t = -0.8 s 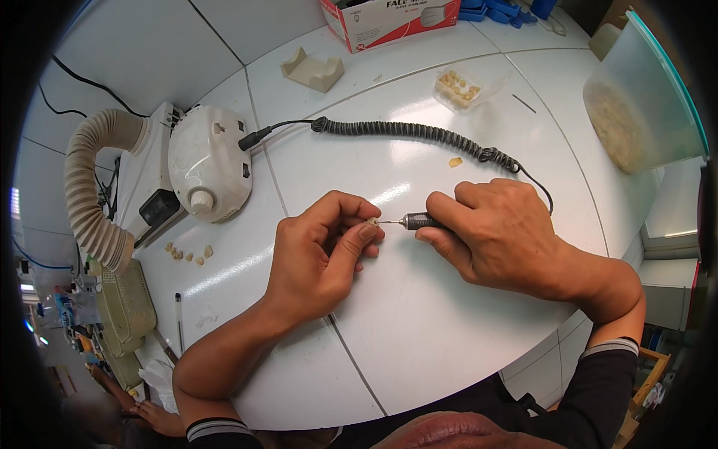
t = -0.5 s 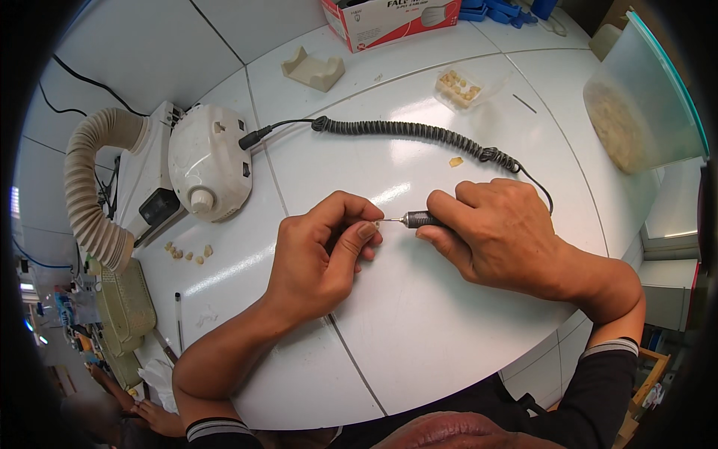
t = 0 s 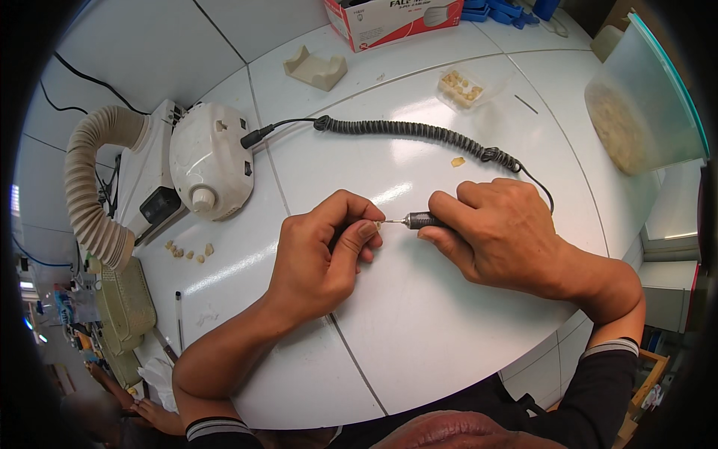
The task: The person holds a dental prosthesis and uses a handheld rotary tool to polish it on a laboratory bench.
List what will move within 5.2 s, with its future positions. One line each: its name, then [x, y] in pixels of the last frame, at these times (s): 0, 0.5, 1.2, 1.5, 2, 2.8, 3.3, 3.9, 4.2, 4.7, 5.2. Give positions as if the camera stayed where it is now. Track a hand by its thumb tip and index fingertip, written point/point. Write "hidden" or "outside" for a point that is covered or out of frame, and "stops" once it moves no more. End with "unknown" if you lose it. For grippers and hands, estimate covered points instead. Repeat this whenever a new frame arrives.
small ivory dental crown: [377, 224] [377, 225] [380, 233] [381, 236] [380, 240] stops
black corded rotary handpiece: [432, 221] [432, 223] [431, 228] [432, 230] stops
left hand: [369, 222]/[376, 223] [370, 221]/[377, 224] [373, 222]/[380, 230] [372, 222]/[380, 230] [367, 224]/[379, 235] stops
right hand: [432, 233]/[456, 221] [432, 235]/[457, 223] [429, 242]/[456, 227] [429, 244]/[453, 228] stops

